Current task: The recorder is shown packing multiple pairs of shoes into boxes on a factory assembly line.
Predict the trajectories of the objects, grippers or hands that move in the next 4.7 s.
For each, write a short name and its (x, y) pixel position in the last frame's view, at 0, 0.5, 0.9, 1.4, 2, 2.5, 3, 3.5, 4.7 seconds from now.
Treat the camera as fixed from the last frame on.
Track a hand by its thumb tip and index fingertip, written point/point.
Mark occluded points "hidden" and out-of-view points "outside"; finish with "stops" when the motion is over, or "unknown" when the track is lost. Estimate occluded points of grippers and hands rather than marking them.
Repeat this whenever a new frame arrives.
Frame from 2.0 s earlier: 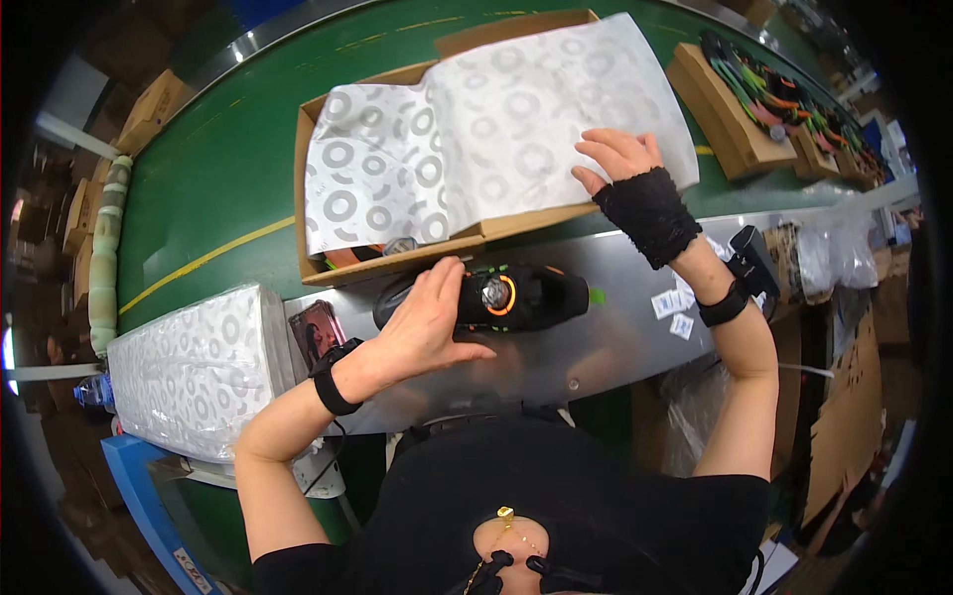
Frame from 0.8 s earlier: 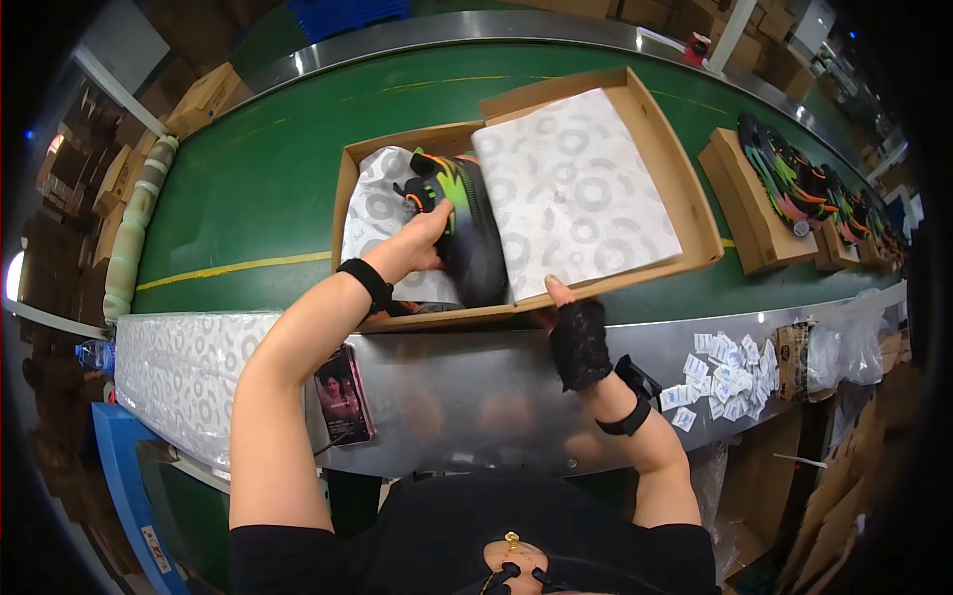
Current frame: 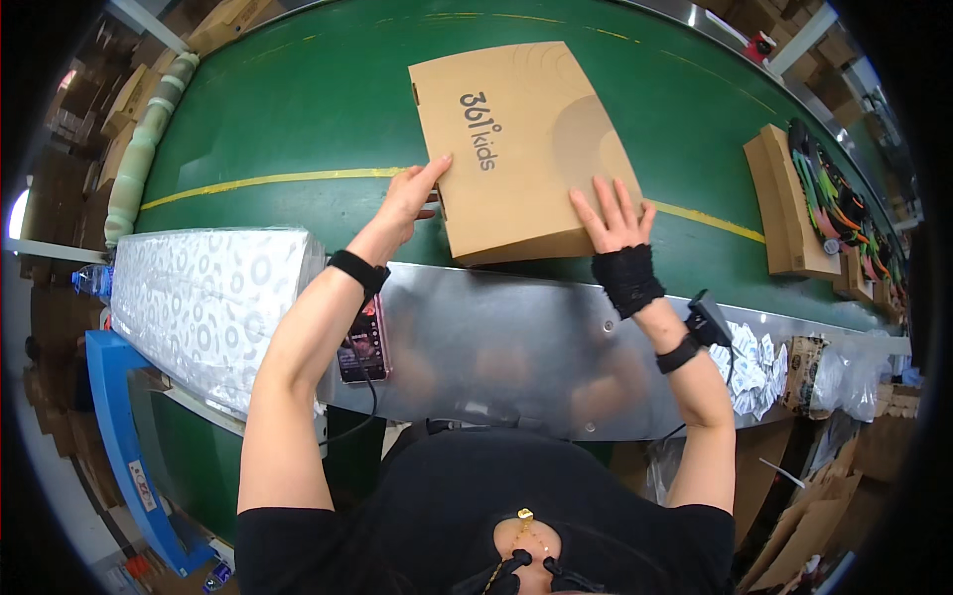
brown cardboard shoebox: (521, 152) (403, 180) (118, 343) (175, 512) (175, 512) hidden hidden hidden hidden
left hand: (442, 157)/(444, 177) (309, 169)/(358, 167) (133, 418)/(152, 383) (632, 501)/(630, 488) (681, 593)/(658, 591) (681, 568)/(658, 554) outside outside outside
right hand: (605, 224)/(579, 194) (645, 206)/(650, 146) (699, 259)/(707, 240) (713, 283)/(717, 272) (716, 289)/(714, 282) (701, 298)/(701, 296) (701, 296)/(703, 297) (668, 279)/(670, 282) (688, 290)/(690, 291)

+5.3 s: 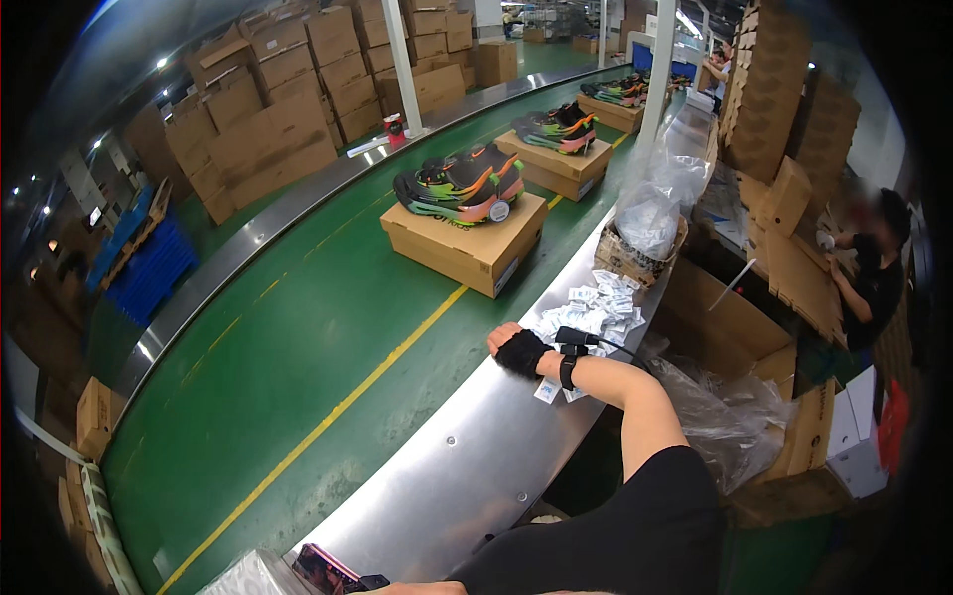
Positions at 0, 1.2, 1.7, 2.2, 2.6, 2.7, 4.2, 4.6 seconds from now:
brown cardboard shoebox: (465, 238) (465, 238) (465, 238) (465, 238) (465, 238) (465, 238) (465, 238) (418, 282)
right hand: (494, 350)/(498, 348) (494, 345)/(498, 346) (500, 336)/(506, 338) (496, 330)/(502, 330) unknown

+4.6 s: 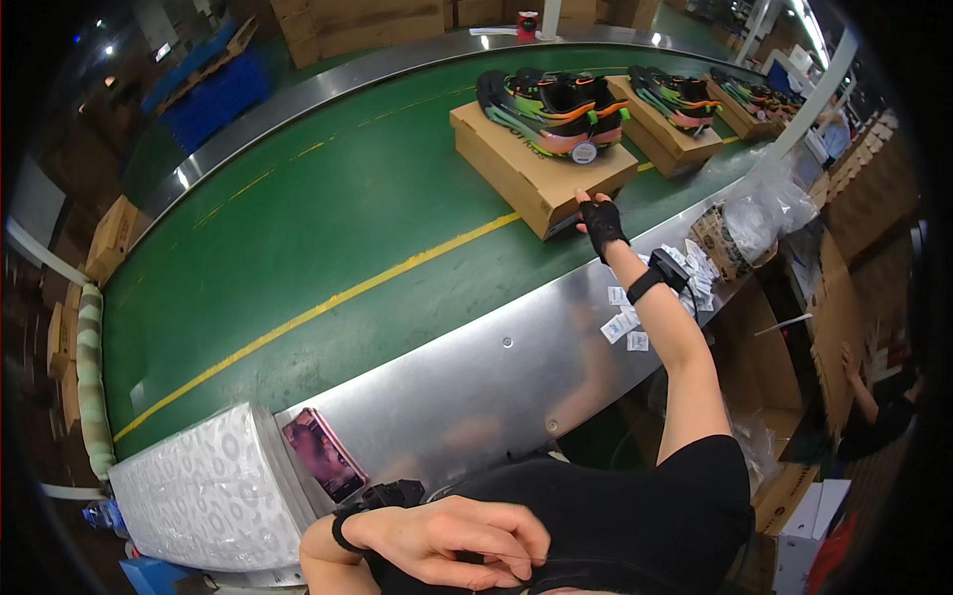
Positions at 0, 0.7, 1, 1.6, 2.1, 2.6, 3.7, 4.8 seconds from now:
brown cardboard shoebox: (539, 171) (514, 208) (511, 209) (504, 206) (508, 206) (510, 192) (478, 224) (473, 227)
black and green sneaker: (536, 119) (518, 140) (510, 142) (505, 142) (510, 144) (521, 148) (490, 170) (453, 161)
black and green sneaker: (576, 101) (573, 139) (566, 139) (561, 144) (562, 145) (567, 126) (520, 127) (508, 150)
left hand: (517, 583)/(534, 574) outside outside outside outside outside/(544, 590) outside/(513, 586) (463, 580)/(490, 576)
right hand: (579, 193)/(589, 195) (527, 232)/(531, 256) (520, 233)/(529, 252) (507, 236)/(530, 253) (509, 236)/(529, 255) (540, 233)/(542, 249) (523, 248)/(526, 253) (504, 147)/(518, 115)

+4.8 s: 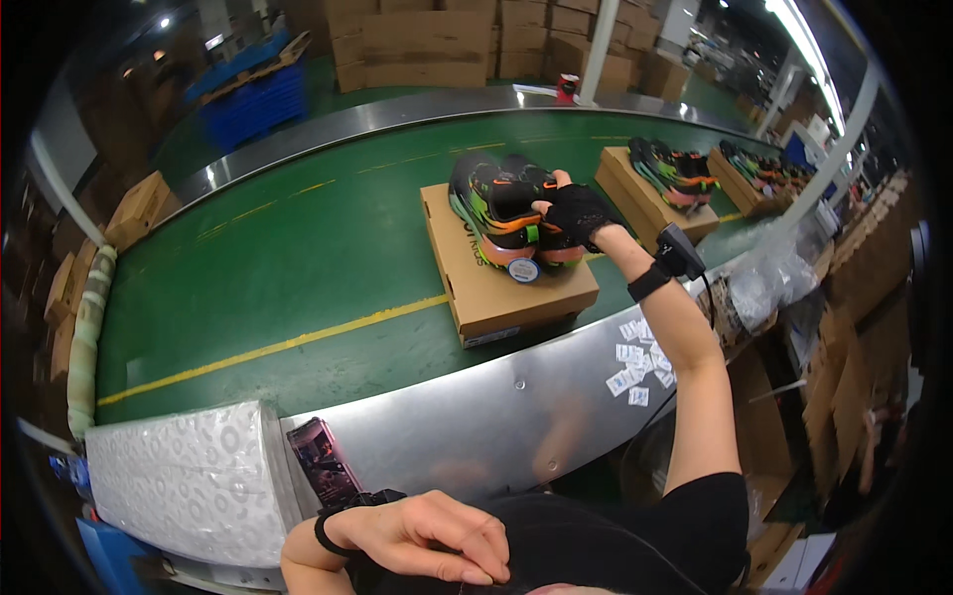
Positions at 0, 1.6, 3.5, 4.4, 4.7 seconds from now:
brown cardboard shoebox: (503, 275) (493, 250) (495, 264) stops
black and green sneaker: (494, 211) (486, 460) stops
black and green sneaker: (543, 208) (496, 404) stops
left hand: (479, 582)/(506, 578) (461, 325)/(420, 292) (442, 480)/(441, 461) outside unknown
right hand: (541, 205)/(557, 177) (511, 325)/(505, 285) (693, 572)/outside (786, 448)/(771, 463) (723, 462)/(678, 471)

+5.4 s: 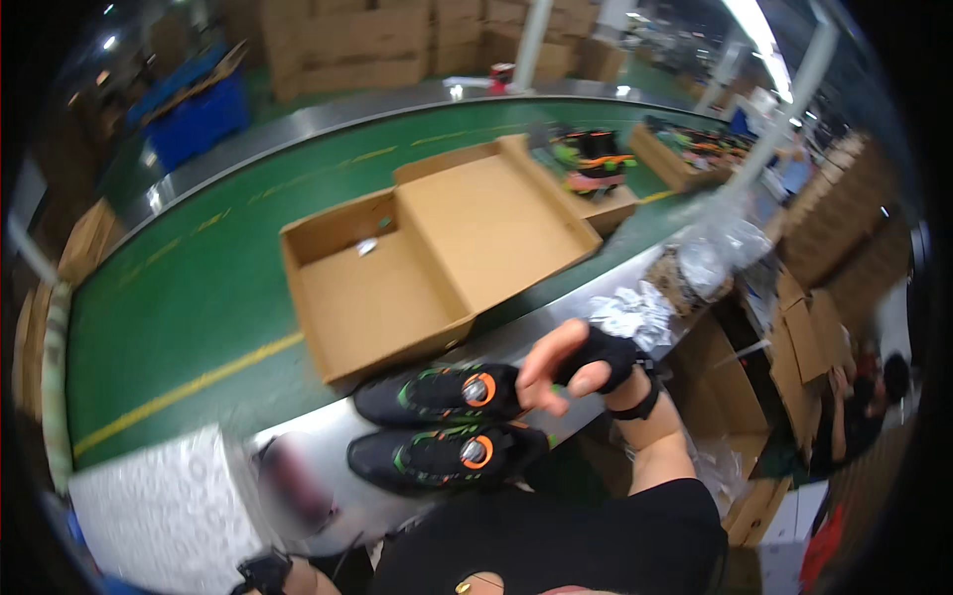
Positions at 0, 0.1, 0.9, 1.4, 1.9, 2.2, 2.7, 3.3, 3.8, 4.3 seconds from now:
brown cardboard shoebox: (435, 256) (435, 256) (408, 270) (405, 267) (402, 269) (372, 267) stops
black and green sneaker: (447, 455) (447, 455) (447, 455) (447, 455) (447, 455) (447, 455) (447, 455) (447, 455) (423, 450) (347, 230)
patterned white tissue sheet: hidden hidden (191, 521) (185, 523) (161, 520) (230, 384) (300, 294) (393, 271) (407, 239) (360, 271)
right hand: (582, 388)/(524, 378) (576, 372)/(522, 361) (430, 340)/(408, 336) (426, 339)/(404, 336) (416, 345)/(390, 338) (288, 398)/(257, 332) (504, 154)/(509, 147) (619, 246)/(617, 241) (503, 464)/(517, 449) (393, 230)/(382, 250)

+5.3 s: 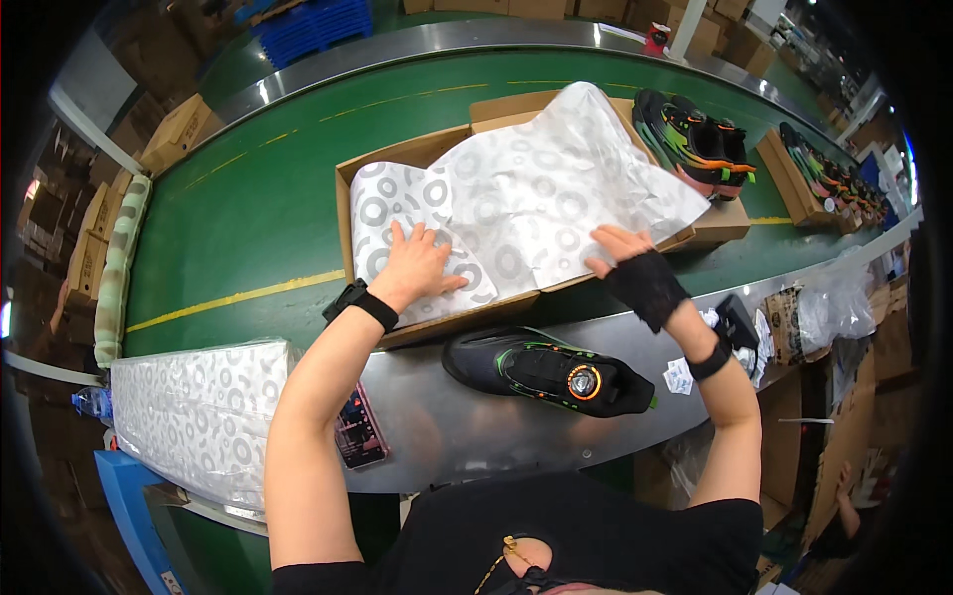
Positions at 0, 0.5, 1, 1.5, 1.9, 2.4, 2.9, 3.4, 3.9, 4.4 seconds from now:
brown cardboard shoebox: (499, 220) (499, 220) (499, 220) (506, 185) (416, 223) (433, 217) (290, 301) (195, 543) (192, 551) (192, 551)
black and green sneaker: (548, 373) (568, 370) (452, 258) (442, 217) hidden hidden hidden hidden hidden hidden
brown cardboard shoebox: (712, 220) (712, 220) (712, 220) (712, 220) (712, 220) (712, 220) (641, 194) (616, 195) (540, 244) (540, 244)
pair of black and green sneakers: (692, 143) (692, 143) (692, 143) (692, 143) (692, 143) (692, 143) (664, 144) (654, 138) (584, 184) (573, 189)
smartphone in pink case: (357, 428) (357, 428) (357, 428) (357, 428) (357, 428) (357, 428) (357, 428) (357, 428) (357, 428) (342, 413)
left hand: (461, 279)/(449, 243) (523, 401)/(533, 320) (421, 285)/(425, 260) (440, 204)/(444, 229) (309, 236)/(330, 243) (358, 239)/(383, 247) (203, 377)/(217, 358) (197, 524)/(214, 506) (392, 465)/(321, 437) (395, 445)/(328, 435)
right hand: (595, 265)/(600, 237) (619, 347)/(601, 350) (576, 307)/(555, 301) (550, 262)/(564, 236) (498, 270)/(468, 243) (516, 261)/(486, 241) (618, 251)/(632, 225) (651, 217)/(647, 225) (609, 290)/(599, 295) (608, 193)/(632, 186)

